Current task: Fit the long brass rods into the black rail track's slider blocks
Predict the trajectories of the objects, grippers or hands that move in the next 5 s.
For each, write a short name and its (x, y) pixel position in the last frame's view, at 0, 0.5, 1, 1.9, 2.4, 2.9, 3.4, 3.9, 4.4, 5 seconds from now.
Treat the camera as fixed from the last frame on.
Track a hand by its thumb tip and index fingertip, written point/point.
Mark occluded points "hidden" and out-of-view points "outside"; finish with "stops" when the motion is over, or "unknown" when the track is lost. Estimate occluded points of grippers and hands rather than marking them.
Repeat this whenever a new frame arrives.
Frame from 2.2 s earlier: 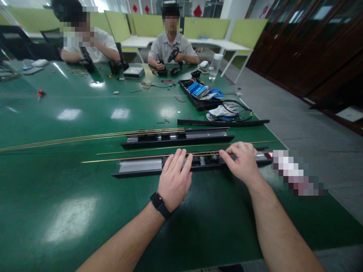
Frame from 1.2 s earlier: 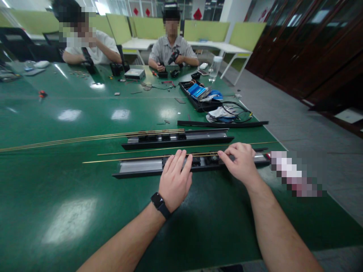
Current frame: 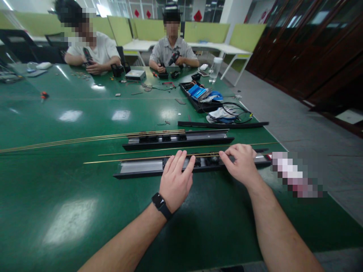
long thin brass rod: (213, 153) (213, 154) (215, 154) (216, 153) (219, 154) (220, 153) (224, 153) (225, 153) stops
left hand: (190, 172)/(195, 158) (191, 173)/(196, 158) (191, 173)/(197, 157) (192, 173)/(197, 157) (192, 174)/(197, 157) (196, 170)/(202, 154) (197, 171)/(202, 158) (198, 171)/(203, 156) stops

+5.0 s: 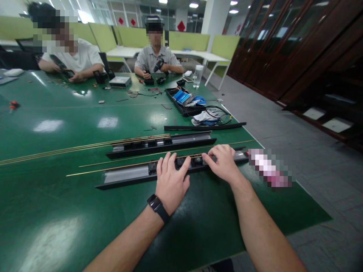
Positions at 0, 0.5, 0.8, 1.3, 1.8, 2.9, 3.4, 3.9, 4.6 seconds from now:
long thin brass rod: (211, 153) (212, 153) (214, 153) (217, 153) (222, 152) (251, 139) (193, 150) (195, 152) (191, 151)
left hand: (186, 174)/(189, 158) (189, 175)/(192, 157) (191, 175)/(193, 157) (195, 175)/(196, 156) (198, 174)/(199, 156) (169, 180)/(169, 163) (170, 182)/(170, 165) stops
right hand: (203, 154)/(209, 159) (204, 154)/(209, 159) (204, 153)/(210, 159) (206, 153)/(212, 159) (208, 153)/(215, 160) (184, 138)/(193, 143) (124, 154)/(141, 153) (121, 159)/(136, 157) (116, 161)/(133, 157)

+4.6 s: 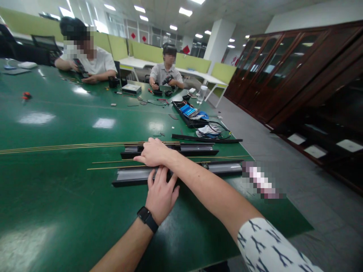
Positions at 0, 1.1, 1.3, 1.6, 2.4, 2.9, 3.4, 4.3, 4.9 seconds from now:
long thin brass rod: (160, 165) (160, 165) (160, 165) (172, 162) (173, 165) (170, 165) (169, 165) (174, 166) (178, 167)
long thin brass rod: (199, 159) (191, 160) stops
left hand: (176, 184)/(178, 171) (178, 185)/(179, 169) (178, 185)/(179, 171) (177, 186)/(179, 168) (174, 184)/(176, 170) (172, 183)/(174, 169) (171, 182)/(172, 167) stops
right hand: (131, 160)/(143, 159) (127, 160)/(131, 159) (123, 157)/(127, 157) (159, 151)/(158, 153) (212, 159)/(211, 160) (207, 161)/(205, 165) (207, 161)/(206, 165) (209, 160)/(208, 164) (212, 160)/(211, 165)

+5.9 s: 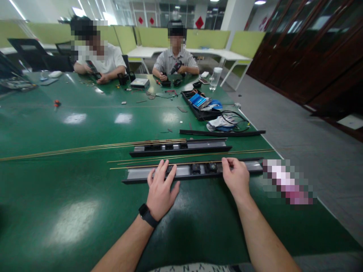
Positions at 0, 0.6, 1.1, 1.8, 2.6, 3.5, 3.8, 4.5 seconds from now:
right hand: (224, 159)/(224, 162) (222, 159)/(223, 159) (219, 159)/(218, 159) (220, 159)/(219, 160) (219, 160)/(218, 161) stops

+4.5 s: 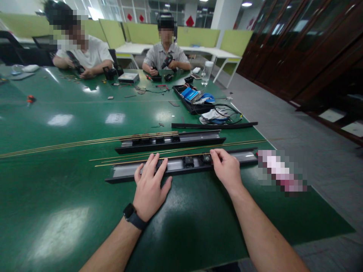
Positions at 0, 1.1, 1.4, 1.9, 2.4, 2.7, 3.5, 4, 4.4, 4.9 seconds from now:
long thin brass rod: (179, 156) (181, 157) (182, 156) (182, 157) (184, 156) stops

